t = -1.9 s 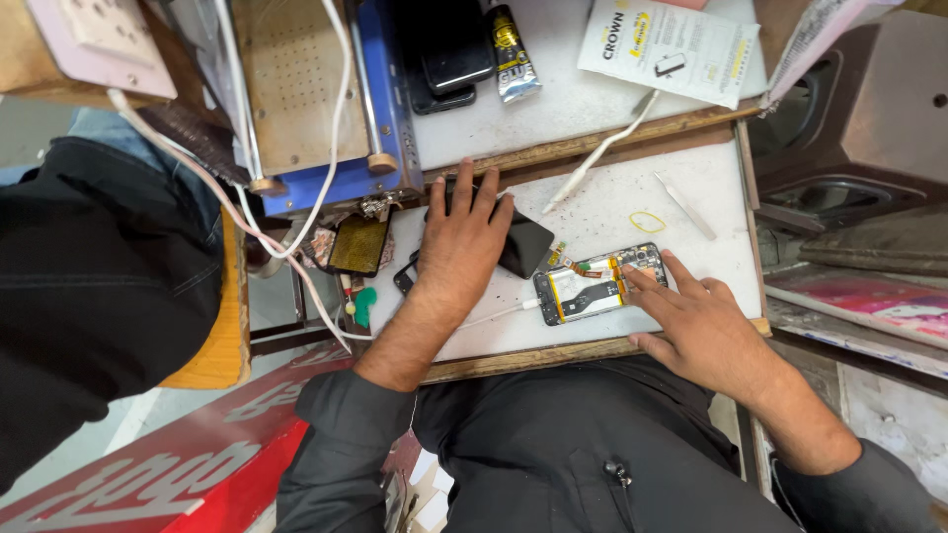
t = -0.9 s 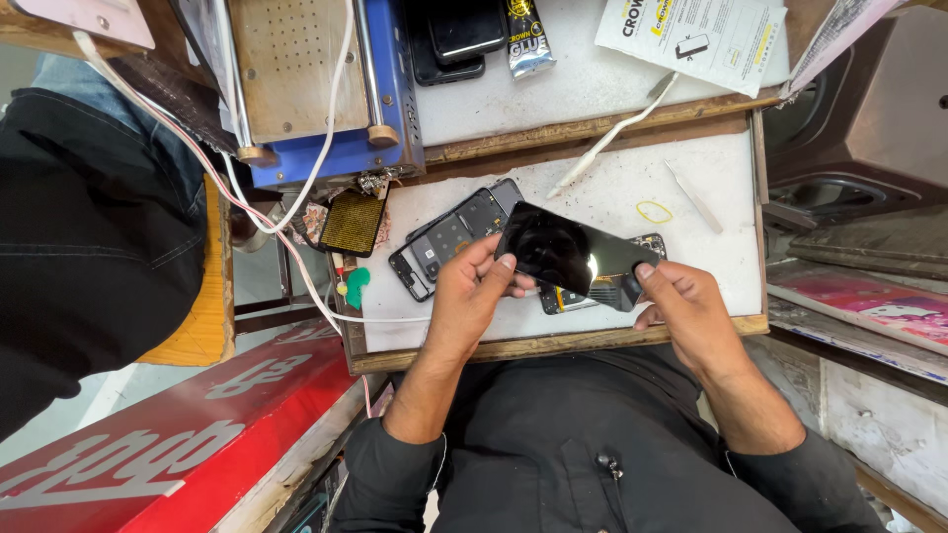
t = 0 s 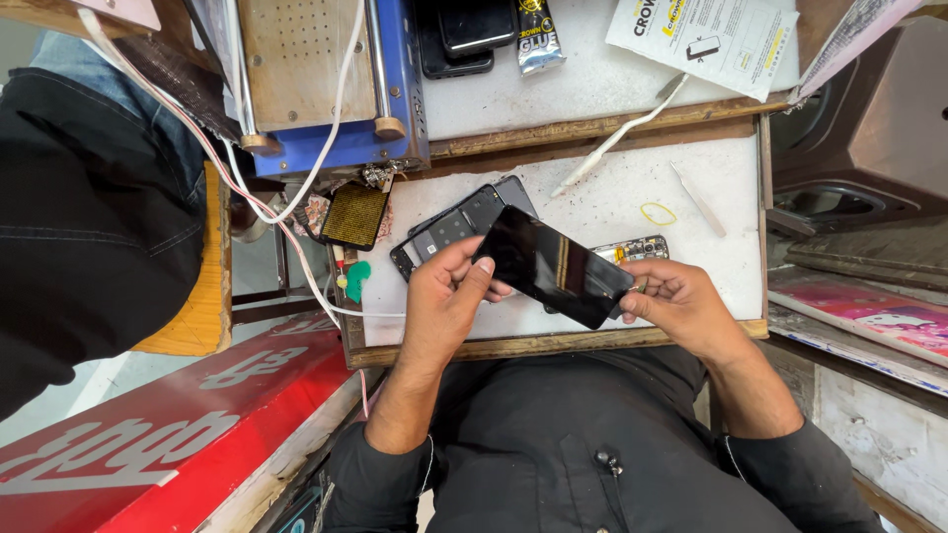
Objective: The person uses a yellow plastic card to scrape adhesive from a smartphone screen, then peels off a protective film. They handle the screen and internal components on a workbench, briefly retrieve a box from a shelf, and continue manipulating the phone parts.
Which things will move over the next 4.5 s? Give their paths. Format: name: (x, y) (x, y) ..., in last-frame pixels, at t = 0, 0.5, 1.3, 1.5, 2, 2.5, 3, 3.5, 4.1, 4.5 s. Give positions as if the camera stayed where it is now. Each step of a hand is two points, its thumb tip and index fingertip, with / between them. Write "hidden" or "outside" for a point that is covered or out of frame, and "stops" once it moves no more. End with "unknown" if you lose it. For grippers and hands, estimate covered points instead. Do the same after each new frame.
black phone screen: (554, 266) (560, 262) (567, 271) (566, 270) (569, 269) (561, 259) (550, 270) (541, 262) (506, 241) (483, 223)
left hand: (489, 263)/(497, 240) (491, 251)/(499, 231) (503, 260)/(505, 237) (504, 260)/(506, 236) (502, 260)/(511, 242) (503, 257)/(513, 246) (498, 268)/(508, 260) (492, 256)/(498, 248) (455, 241)/(461, 232) (436, 236)/(418, 214)
right hand: (626, 299)/(615, 274) (626, 295)/(623, 288) (642, 283)/(635, 313) (638, 281)/(632, 312) (614, 303)/(613, 329) (598, 312)/(601, 345) (610, 278)/(615, 305) (608, 290)/(611, 301) (626, 286)/(614, 282) (653, 274)/(648, 258)

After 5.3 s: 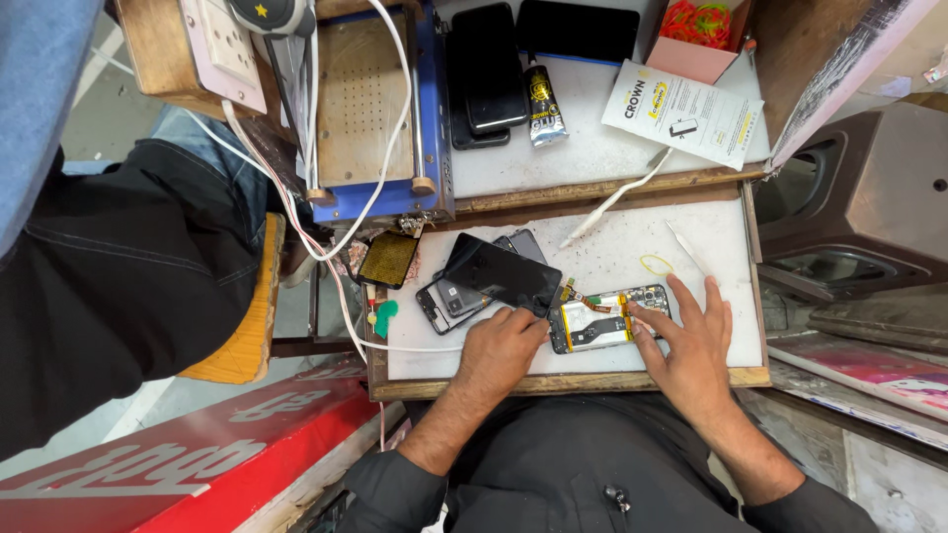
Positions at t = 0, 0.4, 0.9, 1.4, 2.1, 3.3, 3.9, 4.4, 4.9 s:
left hand: (545, 339)/(543, 327) (544, 340)/(543, 327) (516, 344)/(527, 323) (522, 346)/(533, 330) (531, 345)/(530, 328) (515, 400)/(513, 379) (503, 418)/(490, 392) (486, 414)/(452, 393) (522, 354)/(519, 331)
right hand: (635, 332)/(632, 310) (637, 333)/(635, 311) (633, 334)/(632, 313) (634, 334)/(632, 314) (656, 335)/(665, 307) (625, 378)/(614, 364) (646, 375)/(640, 353) (684, 349)/(687, 318) (734, 304)/(719, 291)

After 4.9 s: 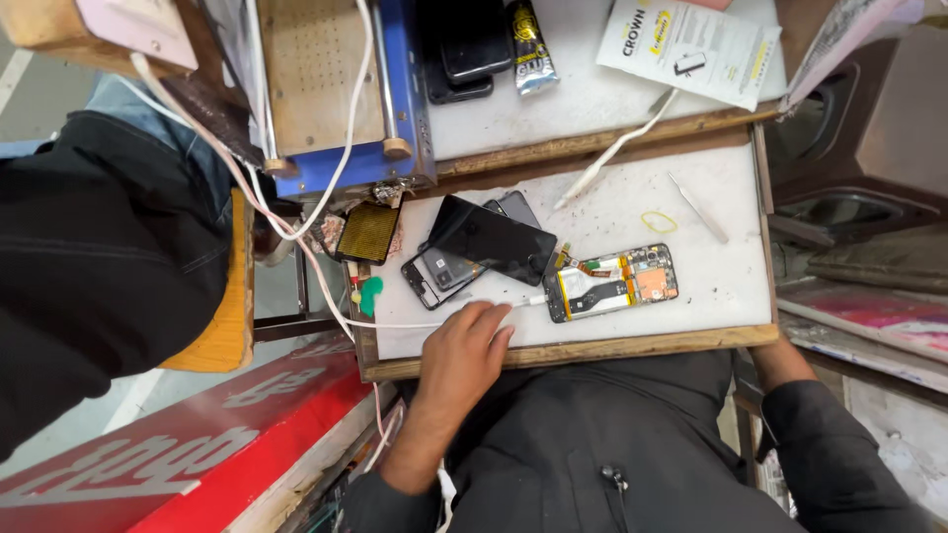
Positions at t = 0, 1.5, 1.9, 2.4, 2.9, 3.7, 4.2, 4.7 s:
black phone screen: (493, 240) (493, 240) (496, 247) (501, 248) (503, 250) (540, 291) stops
left hand: (510, 330)/(506, 305) (534, 326)/(530, 304) (502, 279)/(508, 237) (495, 270)/(516, 218) (495, 273)/(513, 216) (542, 325)/(536, 249) (538, 328)/(531, 256) (542, 335)/(534, 264)
right hand: (728, 260)/(713, 246) (707, 330)/(703, 255) (673, 341)/(680, 265) (711, 294)/(706, 244) (647, 324)/(658, 262) (645, 284)/(646, 268) (643, 303)/(646, 257) (632, 293)/(636, 250)

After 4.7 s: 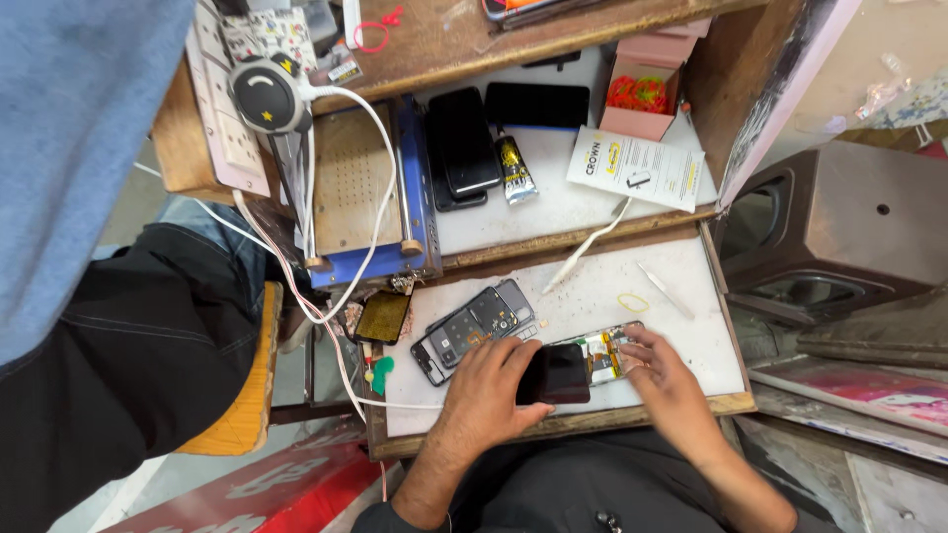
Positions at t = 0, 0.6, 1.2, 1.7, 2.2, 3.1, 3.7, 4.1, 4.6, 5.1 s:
black phone screen: (542, 373) (562, 373) hidden hidden hidden hidden hidden hidden hidden hidden
stack of orange, green and white sleeves: hidden hidden hidden outside outside (499, 215) (500, 151) (501, 100) stops
orange and white Moxie Combo box: (530, 6) (530, 6) (530, 6) (530, 6) (530, 6) (530, 6) (530, 6) outside outside outside
left hand: (544, 409)/(533, 343) (570, 410)/(554, 337) outside outside outside (522, 279)/(527, 263) (576, 57)/(578, 10) outside (537, 12)/outside unknown
right hand: (624, 368)/(624, 329) (614, 339)/(620, 335) (821, 229)/(859, 162) (728, 343)/(735, 321) (687, 374)/(683, 360) (687, 370)/(677, 360) (687, 377)/(677, 365) stops

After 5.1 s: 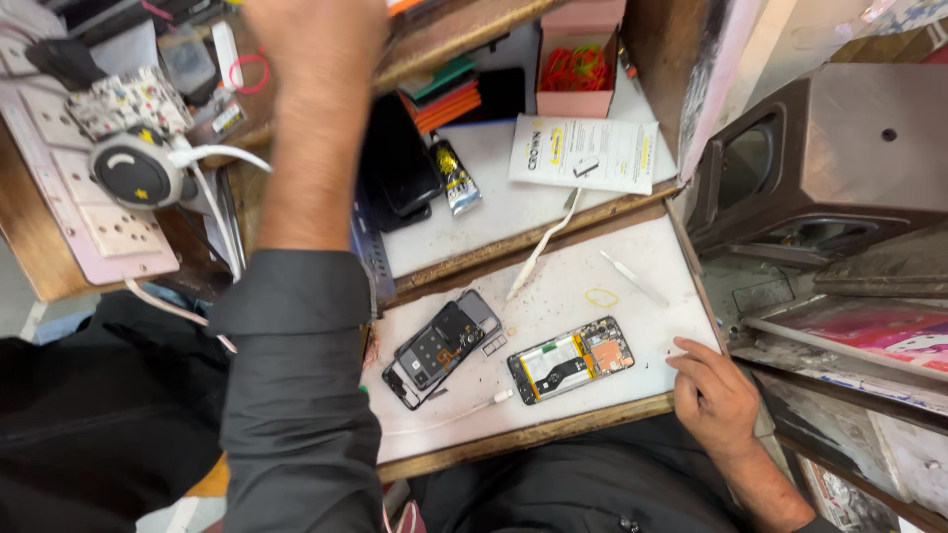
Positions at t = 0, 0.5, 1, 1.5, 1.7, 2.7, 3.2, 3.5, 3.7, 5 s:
white and orange Moxie OEM packet: hidden hidden hidden hidden hidden (404, 24) (576, 282) (567, 275) (528, 296) hidden
yellow Meetoo packet: hidden hidden hidden hidden hidden (500, 85) (622, 281) (610, 279) (600, 275) (611, 332)
white and orange packet bundled with a black screen: hidden hidden hidden hidden hidden hidden (609, 194) (633, 186) (626, 188) (625, 241)
right hand: (688, 368)/(676, 361) (678, 375)/(667, 367) (678, 380)/(668, 371) (677, 379)/(669, 372) (677, 379)/(668, 372) (667, 341)/(643, 328) (612, 278)/(562, 253) (606, 290)/(573, 262) (615, 291)/(577, 265) (643, 324)/(586, 319)

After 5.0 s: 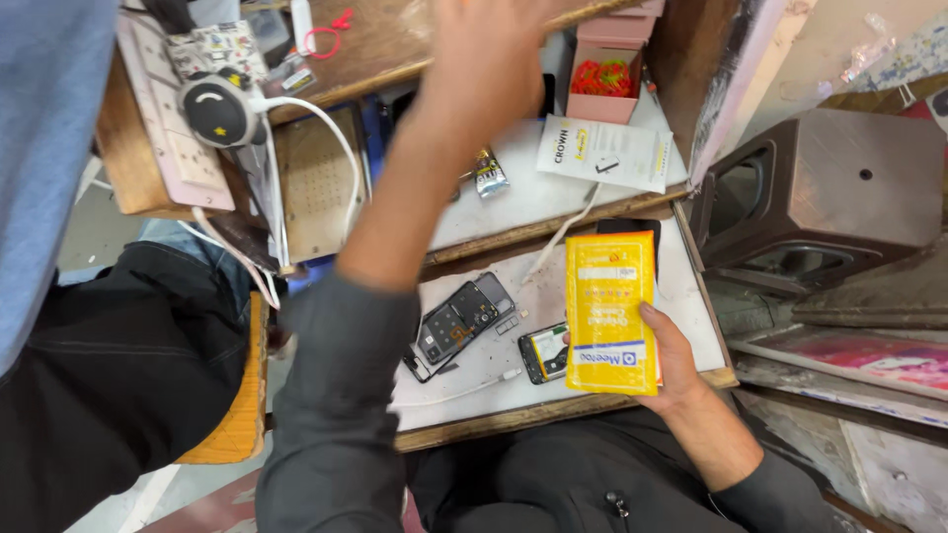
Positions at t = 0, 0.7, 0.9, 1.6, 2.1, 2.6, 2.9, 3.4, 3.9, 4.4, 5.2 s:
yellow Meetoo packet: (610, 312) (578, 310) (548, 299) (519, 260) (451, 334) (452, 411) (471, 379) (499, 357) (495, 217) (463, 168) (463, 168)
white and orange packet bundled with a black screen: (630, 228) (606, 277) (604, 276) (625, 287) (501, 120) hidden hidden hidden hidden hidden hidden
yellow-backed replacement phone screen: hidden hidden hidden hidden hidden hidden hidden hidden (647, 238) (505, 331) (489, 387)
left hand: (540, 85)/(553, 37) (539, 310)/(577, 259) (533, 317)/(549, 245) (528, 301)/(505, 219) (474, 375)/(453, 296) (456, 453)/(441, 370) (480, 423)/(443, 346) (487, 381)/(443, 323) (493, 272)/(426, 204) (495, 426)/(443, 330) (488, 452)/(432, 393)
right hand: (642, 304)/(586, 301) (617, 263)/(569, 270) (635, 257)/(584, 261) (650, 293)/(599, 282) (523, 137)/(490, 128) outside (402, 36)/(399, 18) (516, 359)/(510, 341) (719, 225)/(701, 228) (573, 286)/(567, 293) (553, 344)/(537, 348)

